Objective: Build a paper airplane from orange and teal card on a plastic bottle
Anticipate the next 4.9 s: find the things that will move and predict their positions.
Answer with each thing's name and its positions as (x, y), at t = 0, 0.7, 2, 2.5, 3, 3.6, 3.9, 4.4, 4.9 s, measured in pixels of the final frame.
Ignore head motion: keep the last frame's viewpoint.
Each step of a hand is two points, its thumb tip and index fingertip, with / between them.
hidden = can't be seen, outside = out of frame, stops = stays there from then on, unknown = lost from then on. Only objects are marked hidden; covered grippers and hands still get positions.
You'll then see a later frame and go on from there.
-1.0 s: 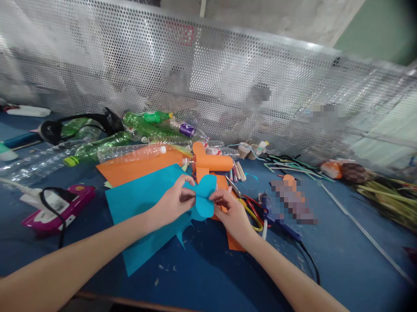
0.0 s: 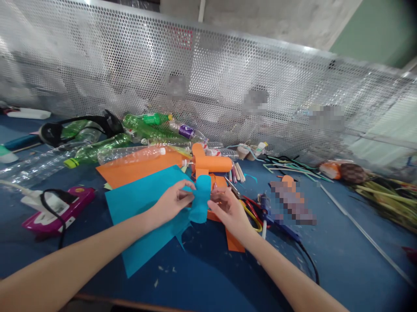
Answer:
teal card tail cutout: (201, 198) (218, 185) (245, 172) (256, 173) (195, 229) (243, 175) (234, 182) stops
bottle airplane with orange card wings: (210, 163) (210, 163) (190, 169) (193, 141) (205, 146) (190, 185) (187, 186) stops
large teal card sheet: (143, 208) (143, 208) (132, 231) (149, 224) (150, 227) (150, 190) stops
left hand: (199, 195)/(196, 191) (192, 179)/(190, 173) (177, 156)/(181, 163) (172, 138)/(181, 145) (185, 143)/(191, 150) (176, 173)/(175, 168) (171, 181)/(172, 170) stops
right hand: (210, 202)/(212, 197) (222, 189)/(220, 188) (246, 177)/(240, 177) (248, 180)/(244, 181) (203, 222)/(198, 222) (245, 185)/(237, 183) (232, 184)/(233, 176) (229, 186)/(228, 180) (232, 185)/(231, 182)

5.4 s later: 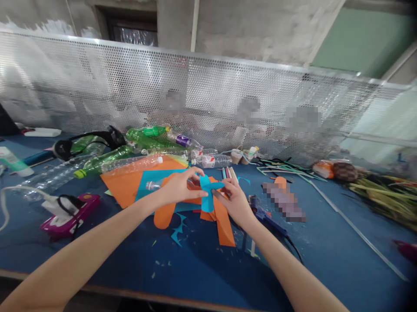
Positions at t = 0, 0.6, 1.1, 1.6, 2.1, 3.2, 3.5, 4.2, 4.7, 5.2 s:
teal card tail cutout: (208, 192) (192, 175) (185, 169) (187, 172) (189, 175) (189, 176) (189, 175) (191, 176) (202, 186) (209, 182)
bottle airplane with orange card wings: (176, 192) (176, 192) (176, 192) (176, 192) (176, 192) (176, 192) (176, 192) (176, 192) (176, 192) (184, 191)
blue hot glue gun: (262, 214) (262, 215) (252, 200) (237, 177) (229, 180) (222, 185) (219, 185) (242, 203) hidden hidden
left hand: (203, 192)/(207, 179) (190, 176)/(189, 173) (181, 170)/(179, 171) (182, 173)/(181, 174) (183, 175)/(183, 175) (183, 175)/(183, 176) (184, 176)/(183, 176) (186, 176)/(187, 171) (196, 186)/(198, 182) (191, 190)/(192, 191)
right hand: (215, 191)/(214, 190) (274, 221)/(275, 216) unknown

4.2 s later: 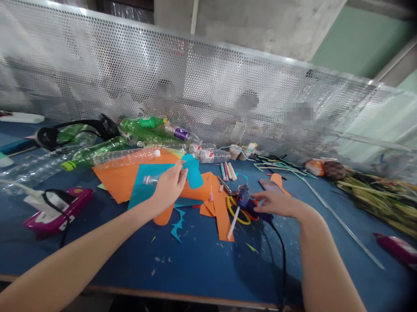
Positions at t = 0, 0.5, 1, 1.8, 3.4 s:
teal card tail cutout: (192, 171) (205, 182) (211, 177) (207, 183) (207, 185)
left hand: (187, 171)/(188, 166) (199, 182)/(201, 178) (193, 186)/(194, 186) (194, 187)/(197, 184) (199, 195)/(202, 185)
right hand: (254, 206)/(253, 200) (212, 180)/(211, 179) (213, 176)/(214, 178) (210, 183)/(214, 185) (208, 185)/(209, 184)

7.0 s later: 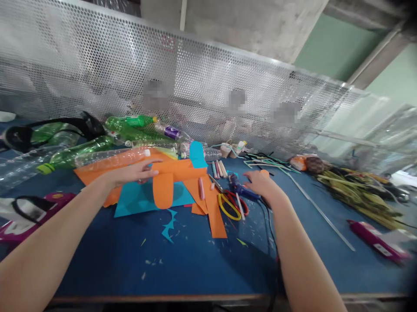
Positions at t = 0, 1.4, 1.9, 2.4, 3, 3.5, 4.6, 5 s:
teal card tail cutout: (197, 155) (203, 174) (198, 167) (189, 162) (177, 155) stops
bottle airplane with orange card wings: (172, 172) (178, 172) (173, 167) (166, 164) (157, 160) stops
long orange card strip: (214, 211) (214, 211) (214, 211) (214, 211) (214, 211) (214, 211) (215, 212) (198, 202)
pink marker stick: (201, 189) (201, 189) (201, 189) (201, 189) (199, 183) (205, 175) (201, 173) (201, 173)
left hand: (160, 172)/(164, 162) (160, 166)/(158, 152) (154, 161)/(159, 161) unknown
right hand: (238, 181)/(235, 175) (213, 179)/(208, 165) (211, 176)/(209, 164) (210, 187)/(211, 187) (200, 193)/(198, 189) (211, 180)/(210, 176) (210, 194)/(208, 194) (199, 187)/(195, 185)

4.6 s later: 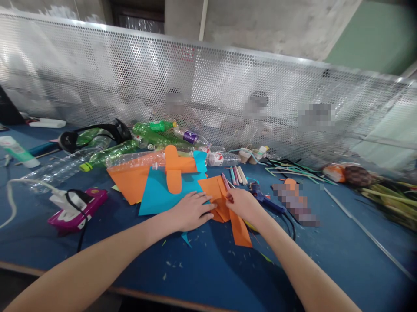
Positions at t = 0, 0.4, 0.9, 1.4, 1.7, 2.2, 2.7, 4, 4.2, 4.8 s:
long orange card strip: (237, 221) (221, 209) (210, 204) (210, 183) (213, 184) (215, 185) (214, 186) (207, 179) (211, 182) (211, 179)
left hand: (214, 215)/(219, 207) (211, 189)/(215, 196) (207, 187)/(210, 182) (209, 190)/(212, 183) (212, 194)/(217, 189) (218, 208)/(220, 194) (217, 204)/(217, 194) (206, 195)/(209, 173) (210, 197)/(210, 174) (211, 199)/(210, 176)
right hand: (229, 201)/(227, 201) (218, 193)/(215, 191) (224, 203)/(214, 192) (215, 198)/(218, 202) (216, 193)/(223, 195) (218, 191)/(224, 194) (217, 191)/(222, 193) (216, 194)/(217, 196) (215, 193)/(218, 197) (216, 192)/(221, 191)

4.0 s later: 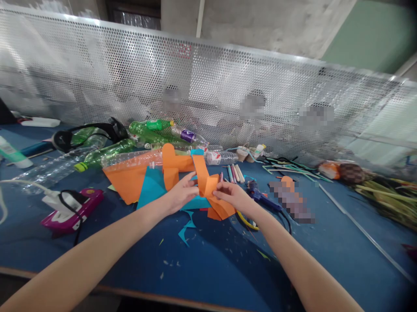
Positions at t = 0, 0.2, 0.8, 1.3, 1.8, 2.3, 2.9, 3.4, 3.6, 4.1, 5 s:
long orange card strip: (204, 178) (208, 180) (208, 178) (210, 175) (209, 176) (209, 178) (204, 188) (201, 185) (200, 184) (201, 184) (212, 190)
left hand: (203, 193)/(206, 171) (207, 195)/(207, 173) (208, 197)/(207, 175) (210, 193)/(211, 184) (210, 192)/(210, 197) (210, 190)/(212, 188) (202, 180)/(206, 180) (195, 173)/(200, 175) (193, 172)/(198, 173) (193, 173)/(197, 175) (206, 183)/(211, 184)
right hand: (213, 192)/(214, 194) (212, 191)/(215, 195) (213, 190)/(218, 189) (213, 190)/(215, 192) (213, 190)/(216, 192) (212, 192)/(215, 197) (212, 192)/(215, 200) (210, 196)/(214, 197) (209, 197)/(214, 196) (211, 194)/(210, 186) (217, 184)/(218, 186)

